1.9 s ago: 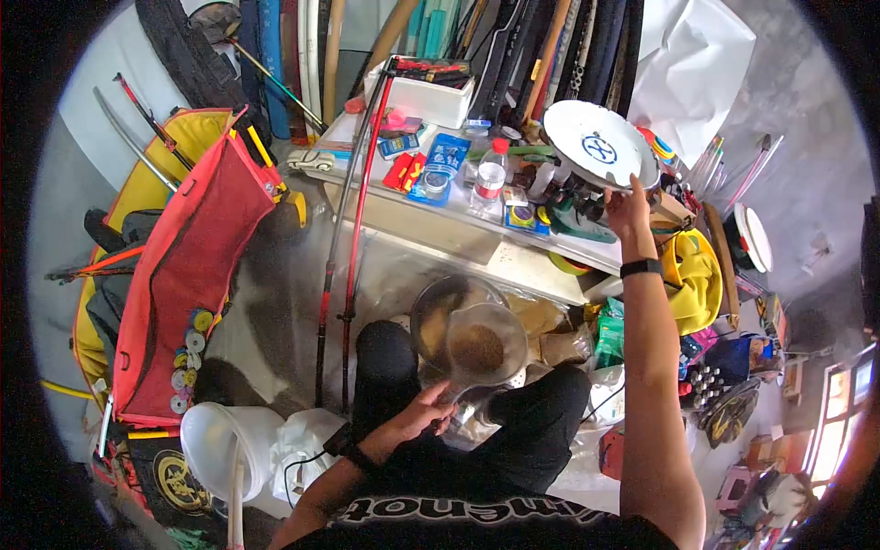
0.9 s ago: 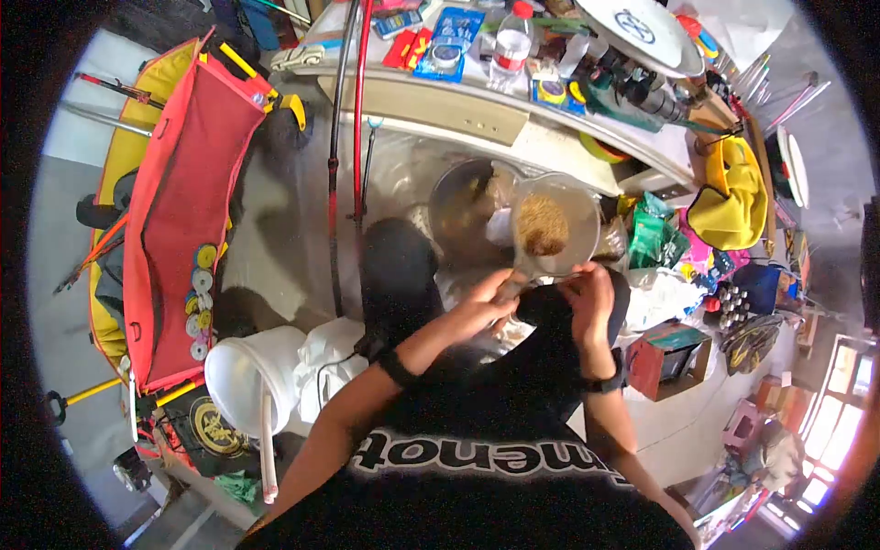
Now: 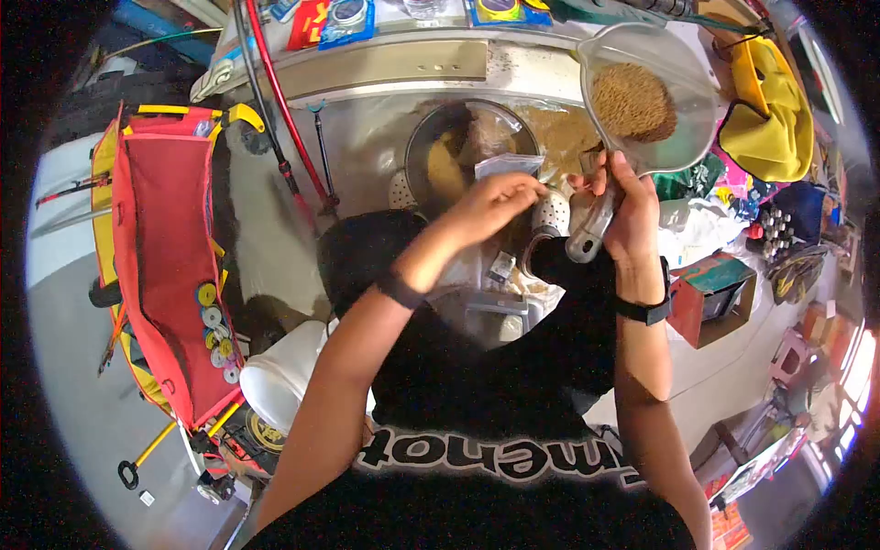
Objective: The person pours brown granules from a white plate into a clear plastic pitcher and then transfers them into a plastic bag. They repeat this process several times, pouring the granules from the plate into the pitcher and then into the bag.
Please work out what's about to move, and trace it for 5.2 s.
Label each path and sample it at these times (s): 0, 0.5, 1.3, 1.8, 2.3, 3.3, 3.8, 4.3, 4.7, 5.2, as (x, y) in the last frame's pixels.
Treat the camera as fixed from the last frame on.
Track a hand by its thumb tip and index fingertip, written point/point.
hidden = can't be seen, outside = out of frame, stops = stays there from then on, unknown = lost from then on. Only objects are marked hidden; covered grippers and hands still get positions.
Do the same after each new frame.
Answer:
clear plastic pitcher: (646, 102) (628, 82) (628, 83) (630, 80) (600, 83) (559, 85) (530, 89) (503, 99) (507, 104) (507, 107)
clear zip bag with red seal: (506, 169) (526, 176) (508, 173) (492, 189) (473, 190) (483, 160) (461, 121) (469, 159) (474, 157) (479, 158)
left hand: (533, 195)/(542, 192) (517, 168)/(514, 158) (514, 165)/(514, 175) (497, 188)/(497, 192) (469, 191)/(463, 191) (460, 152)/(466, 160) (438, 115)/(446, 131) (444, 116)/(452, 129) (447, 131)/(456, 134) (456, 134)/(462, 136)
right hand: (617, 153)/(598, 161) (603, 133)/(583, 140) (606, 135)/(586, 141) (600, 135)/(579, 141) (579, 138)/(563, 149) (556, 149)/(548, 163) (533, 162)/(535, 184) (514, 176)/(525, 184) (510, 190)/(522, 185) (505, 203)/(516, 193)

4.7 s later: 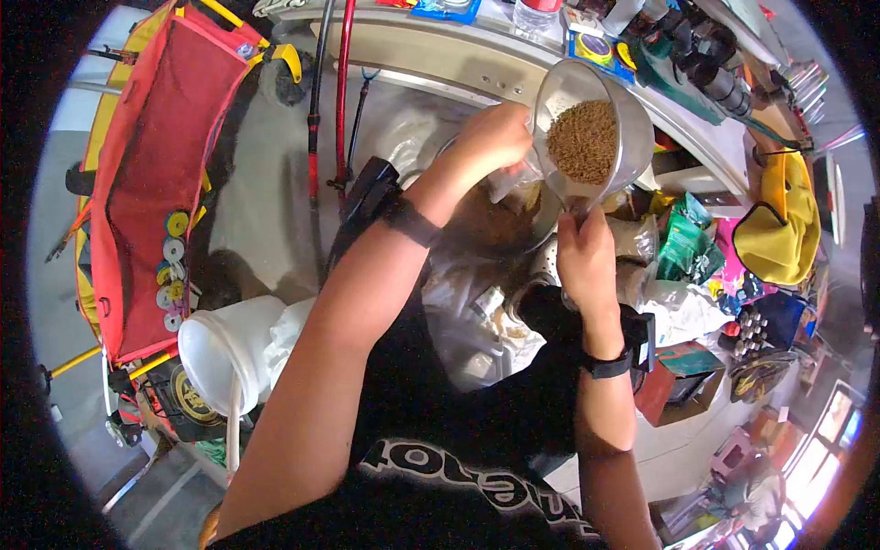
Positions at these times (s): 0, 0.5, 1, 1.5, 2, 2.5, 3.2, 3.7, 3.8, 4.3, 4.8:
clear plastic pitcher: (591, 135) (599, 133) (606, 133) (611, 133) (610, 133) (647, 175) (518, 225) (493, 209) (493, 213) hidden hidden
clear zip bag with red seal: (514, 180) (516, 188) (520, 191) (527, 188) (531, 183) (524, 165) (492, 145) (489, 143) (488, 142) (498, 154) (516, 171)
left hand: (517, 140)/(522, 147) (524, 146)/(528, 151) (530, 147)/(536, 152) (534, 152)/(537, 154) (535, 152)/(542, 143) (514, 146)/(527, 135) (474, 130)/(487, 122) (468, 128)/(475, 121) (467, 128)/(473, 123) (480, 140)/(480, 134) (502, 155)/(505, 148)
right hand: (566, 217)/(576, 217) (560, 228)/(573, 222) (563, 229)/(577, 221) (565, 236)/(579, 224) (570, 234)/(582, 218) (605, 222)/(604, 217) (510, 249)/(510, 261) (478, 225)/(475, 234) (475, 234)/(472, 237) (480, 257)/(484, 239) (312, 344)/(302, 290)

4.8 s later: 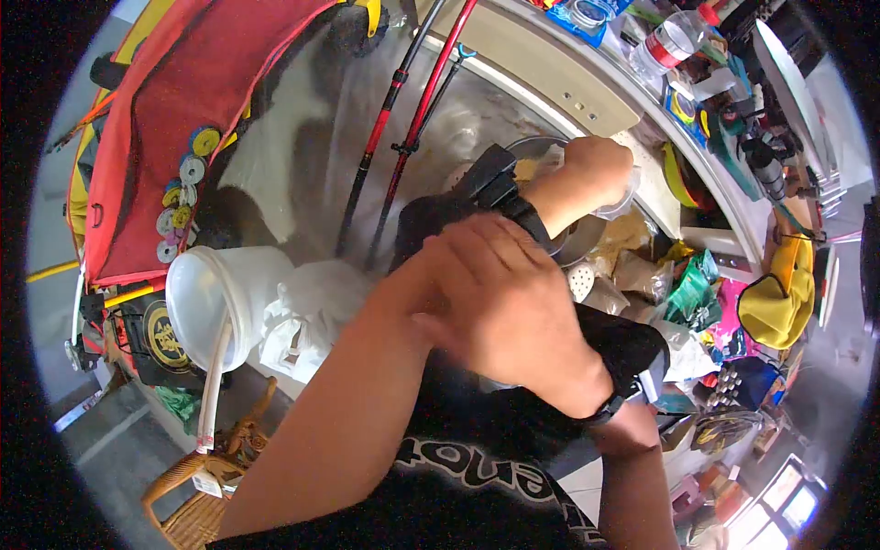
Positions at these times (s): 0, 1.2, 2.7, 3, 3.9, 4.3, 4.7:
clear plastic pitcher: hidden (564, 228) (564, 228) (564, 228) (564, 228) (548, 225) (539, 222)
clear zip bag with red seal: (613, 195) (639, 193) (708, 239) (710, 239) (732, 227) (758, 240) (745, 243)
left hand: (608, 177)/(607, 172) (634, 159)/(647, 154) (683, 205)/(681, 199) (686, 191)/(683, 188) (684, 134)/(699, 137) (550, 256)/(541, 254) (542, 270)/(540, 276)
right hand: (433, 318)/(443, 253) (665, 210)/(672, 214) (766, 239)/(762, 231) (769, 242)/(752, 234) (682, 241)/(708, 225) (705, 255)/(736, 237) (695, 266)/(710, 256)

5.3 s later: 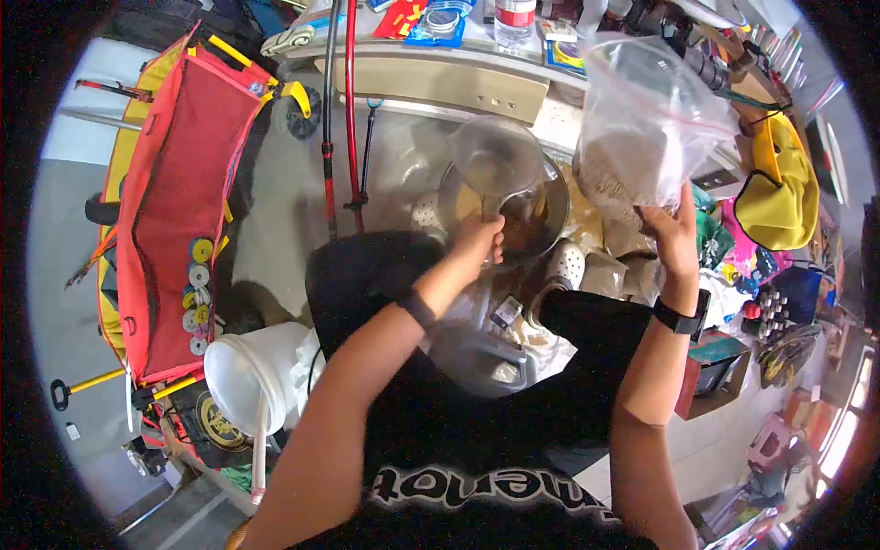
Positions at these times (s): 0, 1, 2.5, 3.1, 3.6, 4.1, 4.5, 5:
clear plastic pitcher: (498, 161) (535, 160) (540, 181) (545, 185) stops
clear zip bag with red seal: (643, 131) (595, 185) (589, 197) (592, 202) (592, 202) (592, 201) stops
left hand: (504, 221)/(499, 224) (504, 215)/(496, 222) (509, 227)/(500, 232) (512, 231)/(502, 235) (512, 233)/(501, 238) stops
right hand: (647, 204)/(666, 157) (630, 219)/(631, 190) (636, 217)/(634, 198) (635, 214)/(638, 197) (635, 212)/(638, 195) (633, 211)/(635, 196) (633, 209)/(633, 197) (629, 205)/(629, 196)

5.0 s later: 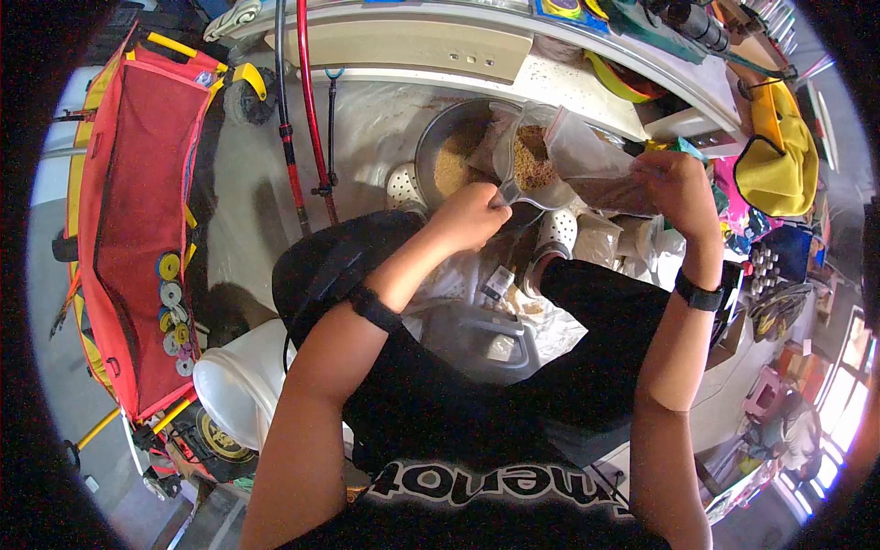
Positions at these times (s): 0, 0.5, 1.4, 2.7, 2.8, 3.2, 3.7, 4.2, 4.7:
clear plastic pitcher: (540, 155) (535, 148) hidden (503, 93) (505, 90) (502, 83) (494, 75) (503, 74) (526, 73)
clear zip bag with red seal: (597, 164) (597, 154) (588, 134) (613, 126) (611, 136) (592, 176) (511, 198) hidden hidden
right hand: (644, 175)/(641, 164) (645, 167)/(644, 159) (652, 155)/(653, 141) (650, 157)/(635, 130) (647, 161)/(632, 132) (608, 186)/(591, 160) (536, 190)/(520, 178) (506, 186)/(496, 181) (492, 175)/(494, 170)

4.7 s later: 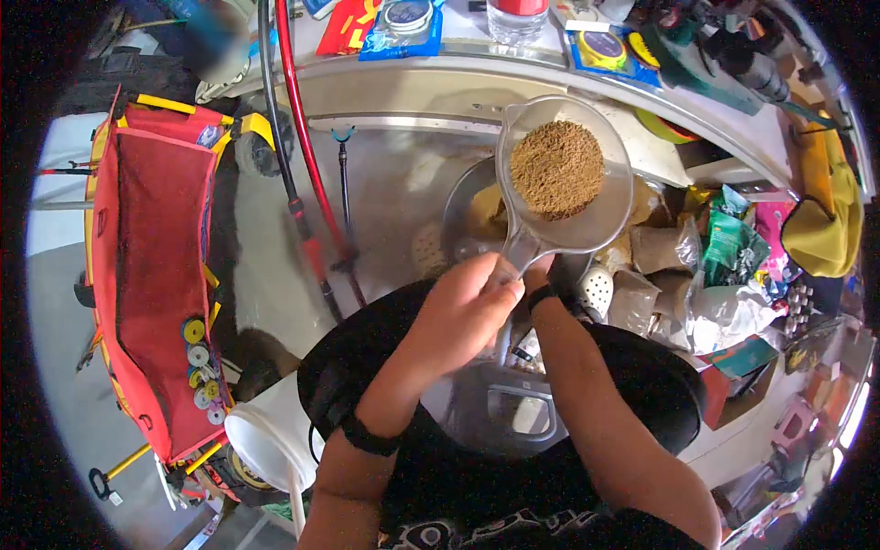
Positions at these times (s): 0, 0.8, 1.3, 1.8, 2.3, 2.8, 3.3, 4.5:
clear plastic pitcher: (564, 175) (708, 247) (821, 301) hidden hidden hidden hidden hidden
left hand: (520, 283)/(513, 296) (621, 335)/(628, 329) (660, 425)/(681, 385) (593, 367)/(605, 351) (577, 356)/(590, 343) stops
right hand: (524, 235)/(527, 227) (635, 331)/(609, 313) (787, 382)/(777, 355) unknown

